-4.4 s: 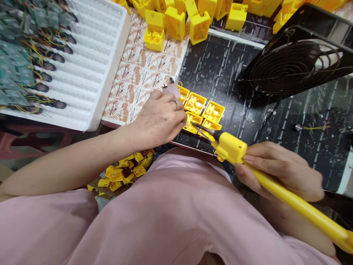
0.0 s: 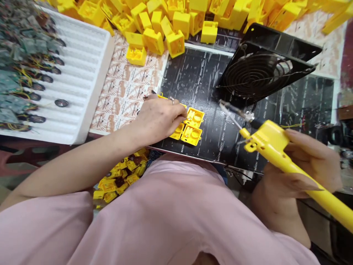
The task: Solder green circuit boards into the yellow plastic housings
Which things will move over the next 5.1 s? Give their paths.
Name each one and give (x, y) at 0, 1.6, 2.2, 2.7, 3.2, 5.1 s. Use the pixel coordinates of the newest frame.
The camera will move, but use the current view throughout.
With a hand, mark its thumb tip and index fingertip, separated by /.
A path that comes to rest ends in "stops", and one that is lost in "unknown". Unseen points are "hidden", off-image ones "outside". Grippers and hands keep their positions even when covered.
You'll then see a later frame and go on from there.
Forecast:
yellow soldering gun: (276, 151) (245, 139) (244, 139) (245, 139) (247, 140) hidden
left hand: (179, 113)/(180, 118) (183, 109)/(182, 111) (187, 112)/(184, 113) (181, 111)/(180, 115) (180, 110)/(178, 113) (48, 94)/(54, 96)
right hand: (293, 180)/(293, 131) (233, 144)/(252, 126) (235, 144)/(253, 126) (235, 146)/(256, 125) (238, 147)/(257, 125) unknown

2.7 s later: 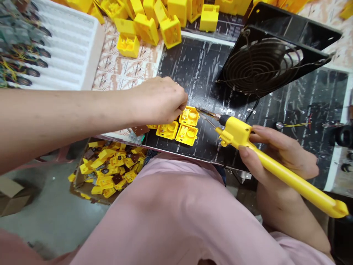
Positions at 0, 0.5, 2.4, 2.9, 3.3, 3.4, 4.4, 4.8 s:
yellow soldering gun: (244, 141) (245, 141) hidden (241, 142) (246, 155) (244, 157) (234, 173) (228, 171)
left hand: (176, 108)/(176, 112) (175, 107)/(174, 110) (32, 89)/(40, 92) (84, 97)/(96, 103) (171, 125)/(171, 132) (173, 127)/(172, 133) (178, 130)/(173, 134) (178, 131)/(171, 135)

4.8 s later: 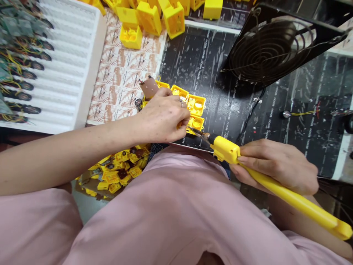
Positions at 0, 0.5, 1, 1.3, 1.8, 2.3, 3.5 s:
yellow soldering gun: (237, 158) (251, 152) (249, 151) (249, 150) (235, 152) (242, 152) (263, 135)
left hand: (183, 122)/(176, 127) (184, 123)/(179, 125) (174, 125)/(177, 132) (188, 115)/(184, 121) (191, 113)/(185, 120) (191, 113)/(185, 121) (183, 107)/(173, 117)
right hand: (232, 163)/(235, 167) (244, 156)/(272, 142) (243, 153)/(262, 144) (240, 154)/(267, 136) (227, 155)/(236, 163) (233, 157)/(240, 162) (243, 158)/(245, 124)

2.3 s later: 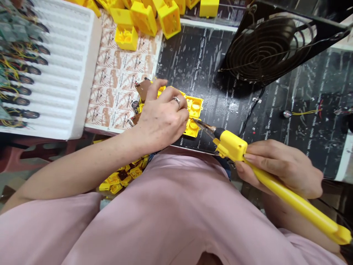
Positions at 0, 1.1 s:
yellow soldering gun: (240, 155) (261, 138)
left hand: (188, 115)/(182, 123) (179, 109)/(171, 119)
right hand: (230, 160)/(238, 165) (240, 161)/(242, 127)

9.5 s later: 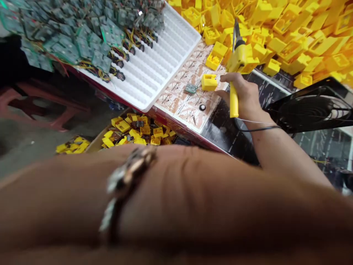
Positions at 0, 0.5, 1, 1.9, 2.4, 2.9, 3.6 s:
yellow soldering gun: (236, 68) (227, 71) (267, 129) (266, 130) (261, 130) outside (279, 172)
green circuit board with wires: (191, 88) (191, 88) (223, 118) (211, 137) hidden hidden hidden
yellow plastic housing: (209, 82) (215, 87) (247, 134) (244, 135) (239, 136) (234, 137) (233, 136)
right hand: (213, 91)/(218, 81) (206, 94)/(212, 83) (239, 137)/(247, 130) (236, 143)/(244, 133) (237, 141)/(245, 131) (314, 196)/(341, 167) (267, 171)/(280, 180)

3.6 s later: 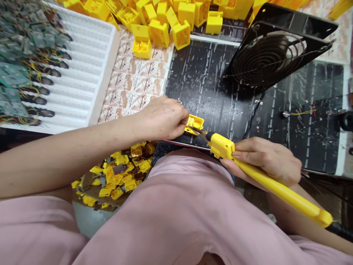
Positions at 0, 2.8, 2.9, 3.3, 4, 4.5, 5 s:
yellow soldering gun: (232, 155) (278, 126) (278, 126) (284, 121) (227, 63) (216, 111) (228, 109)
yellow plastic housing: hidden hidden hidden hidden (178, 103) (186, 119) (193, 120)
yellow plastic housing: hidden hidden hidden hidden (196, 78) (203, 119) (211, 125)
left hand: (179, 122)/(175, 126) (144, 69)/(157, 56) (147, 52)/(155, 36) (189, 33)/(182, 25) (177, 114)/(185, 111) (182, 126)/(190, 113) (186, 127)/(187, 103)
right hand: (220, 157)/(232, 164) (272, 128)/(297, 115) (270, 129)/(296, 115) (271, 123)/(296, 114) (204, 94)/(204, 80) (212, 128)/(201, 122) (208, 134)/(208, 119)

